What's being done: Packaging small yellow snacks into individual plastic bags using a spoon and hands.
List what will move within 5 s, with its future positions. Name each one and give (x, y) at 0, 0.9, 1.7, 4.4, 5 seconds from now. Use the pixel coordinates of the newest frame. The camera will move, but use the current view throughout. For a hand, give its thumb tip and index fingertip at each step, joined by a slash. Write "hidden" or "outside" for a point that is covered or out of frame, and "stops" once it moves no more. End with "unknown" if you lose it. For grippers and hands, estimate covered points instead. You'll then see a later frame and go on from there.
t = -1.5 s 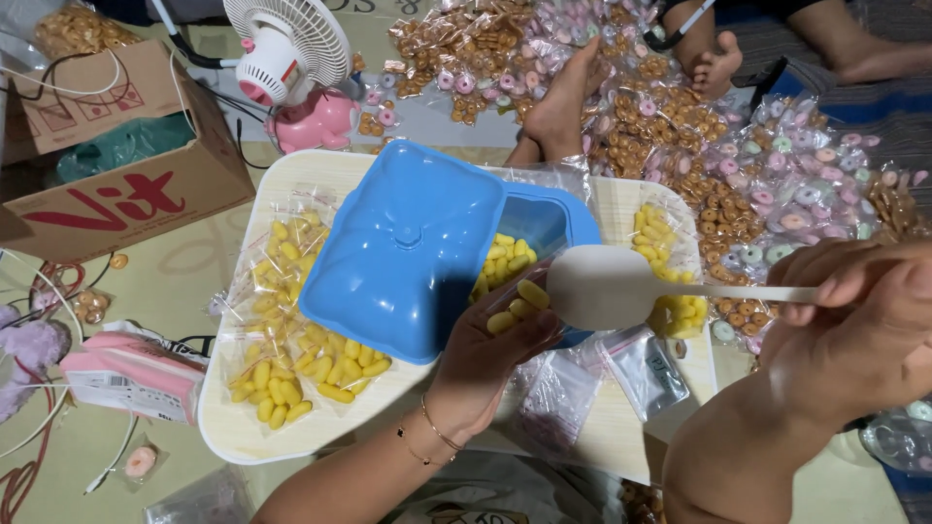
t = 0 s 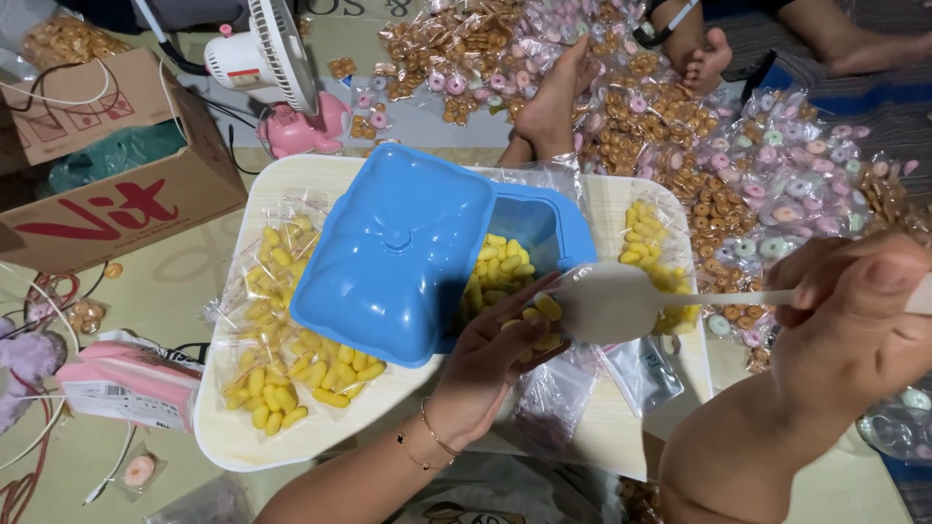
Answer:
white plastic spoon: (667, 300) (666, 292) (674, 282) (723, 225) (557, 246)
clear bag of yellow snacks: (545, 317) (536, 315) (536, 314) (585, 418) (579, 407)
left hand: (541, 329)/(555, 278) (538, 320)/(556, 289) (519, 313)/(546, 288) (577, 410)/(613, 393) (562, 389)/(601, 373)
right hand: (893, 265)/(830, 280) (920, 374)/(842, 334) (923, 406)/(862, 373) (923, 314)/(844, 281) (608, 255)/(604, 224)

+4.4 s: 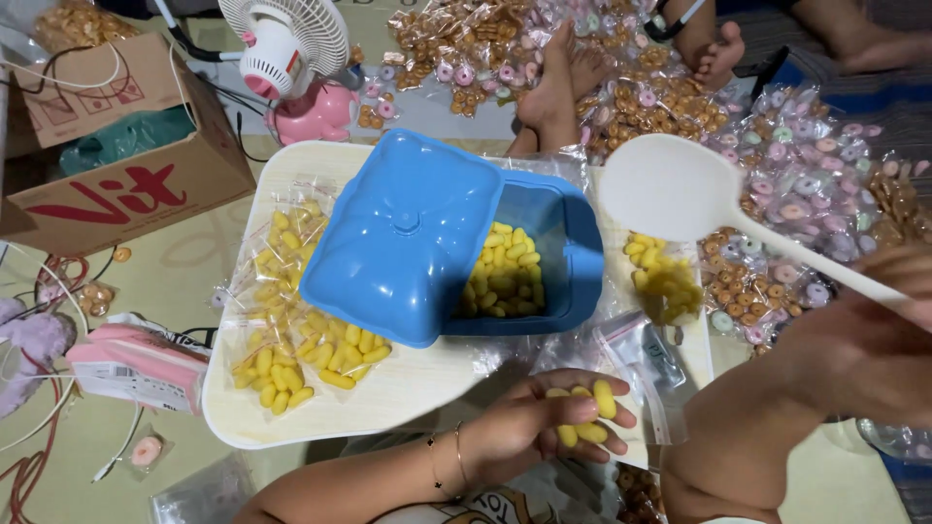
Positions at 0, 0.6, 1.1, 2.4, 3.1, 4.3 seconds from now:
white plastic spoon: (740, 221) (570, 240) (590, 216) (582, 243) (600, 235) (700, 233)
clear bag of yellow snacks: (594, 412) (588, 401) (589, 403) (592, 415) (590, 408) (536, 294)
yellow snack piece: hidden hidden hidden (510, 286) (517, 276) (589, 233)
left hand: (587, 404)/(622, 388) (572, 383)/(610, 368) (577, 387)/(614, 376) (578, 397)/(619, 387) (579, 388)/(616, 382) (545, 324)/(539, 262)
right hand: outside/(862, 279) (622, 250)/(618, 218) (652, 217)/(645, 201) (658, 155)/(629, 195) (693, 147)/(658, 184) outside/(894, 196)

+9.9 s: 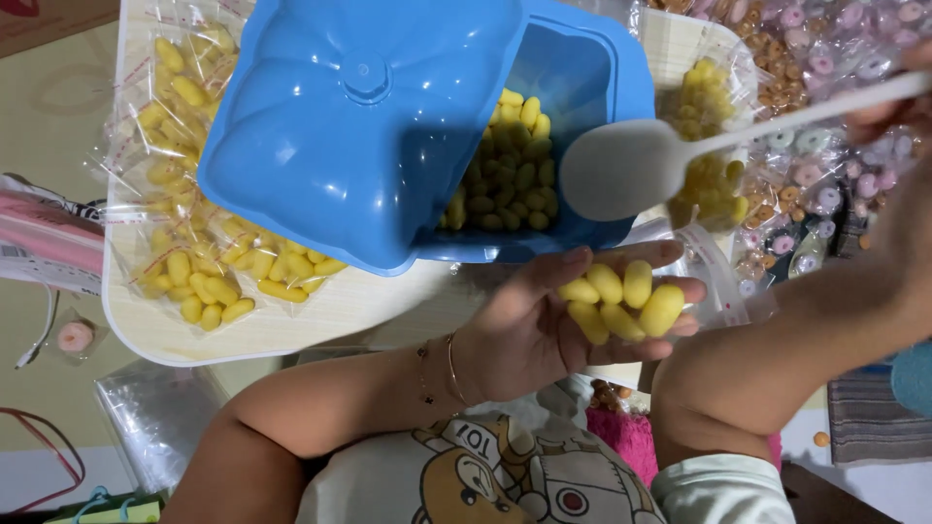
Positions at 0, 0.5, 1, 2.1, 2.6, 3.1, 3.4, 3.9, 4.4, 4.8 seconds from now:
white plastic spoon: (699, 147) (596, 129) stops
clear bag of yellow snacks: (629, 300) (624, 293) (602, 309) (407, 305) (351, 264) (321, 265) (321, 265) hidden hidden hidden
left hand: (582, 254)/(661, 262) (598, 294)/(646, 254) (576, 321)/(616, 273) (372, 322)/(368, 302) (323, 268)/(317, 249) (303, 283)/(279, 263) (357, 328)/(339, 321) (570, 322)/(585, 302) (563, 328)/(580, 290) (560, 329)/(573, 293)

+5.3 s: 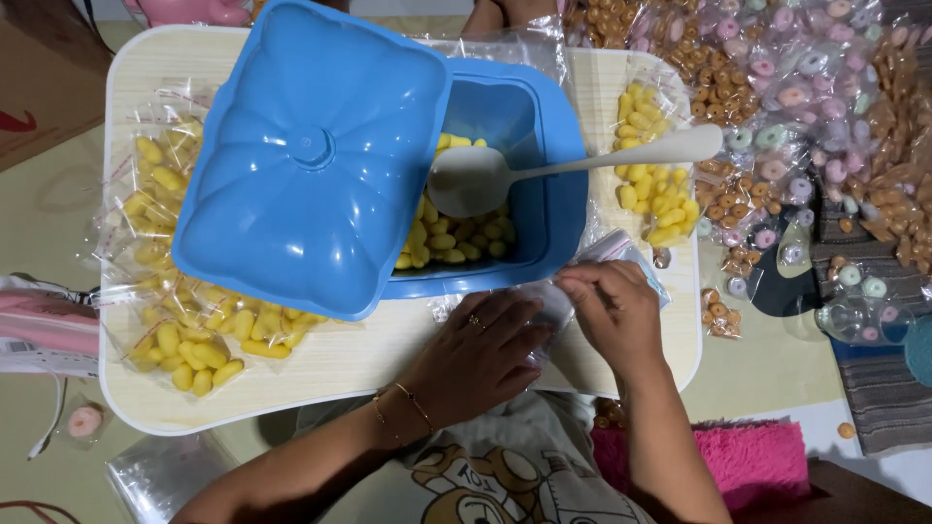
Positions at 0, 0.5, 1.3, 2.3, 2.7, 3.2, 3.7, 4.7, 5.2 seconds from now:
empty clear plastic bag: (539, 307) (539, 307) (537, 330) (545, 340) (541, 348) (552, 399) (552, 407) (531, 351) (513, 367)
left hand: (541, 363)/(547, 326) (551, 376)/(552, 329) (529, 362)/(545, 350) (540, 378)/(541, 335) (530, 378)/(515, 365) (519, 397)/(554, 362) (525, 418)/(540, 394) (503, 360)/(507, 348) (496, 384)/(497, 375)
right hand: (563, 281)/(567, 274) (668, 290)/(669, 285) (624, 337)/(644, 297) (580, 338)/(587, 313) (564, 339)/(566, 313) (578, 397)/(568, 401) (576, 403)/(575, 416) (558, 350)/(563, 332) (663, 209)/(665, 148)

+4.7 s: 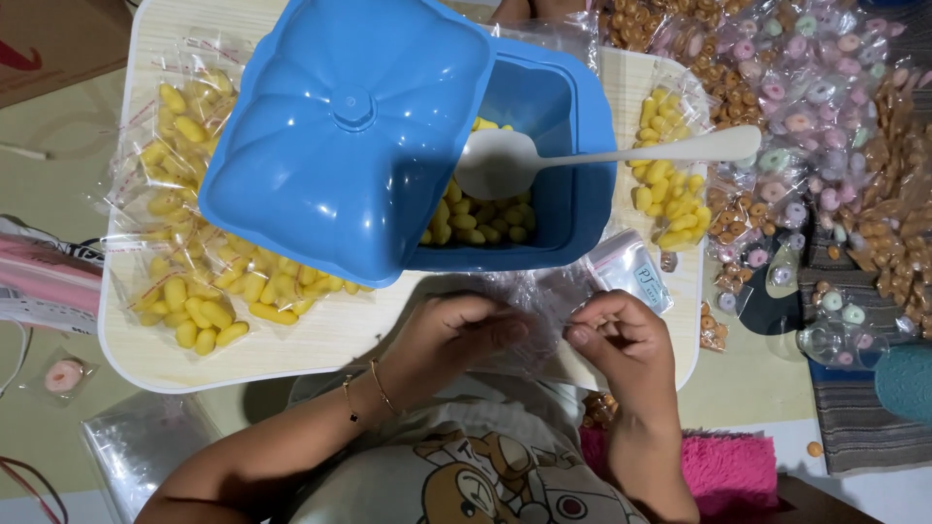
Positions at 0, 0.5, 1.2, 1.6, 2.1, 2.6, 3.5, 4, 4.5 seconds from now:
white plastic spoon: (582, 157) (582, 157) (596, 136) (562, 142) (569, 117) (604, 128) (603, 134) (591, 148) (622, 151)
empty clear plastic bag: (546, 335) (531, 346) (392, 305) (391, 305) (392, 306) (393, 307) (400, 299) (399, 298) (469, 349)
yellow snack piece: hidden hidden hidden hidden hidden hidden hidden (485, 211) (509, 206)
left hand: (523, 339)/(525, 329) (514, 362)/(515, 354) (363, 318)/(352, 305) (359, 318)/(348, 309) (360, 322)/(349, 313) (362, 321)/(351, 313) (365, 314)/(357, 308) (365, 313)/(356, 307) (451, 339)/(447, 337)
right hand: (570, 336)/(577, 319) (697, 202)/(699, 145) (657, 104)/(653, 123) (591, 168)/(586, 154) (618, 120)/(597, 122) (707, 84)/(673, 101) (723, 80)/(691, 96) (724, 105)/(688, 112) (767, 81)/(731, 105)

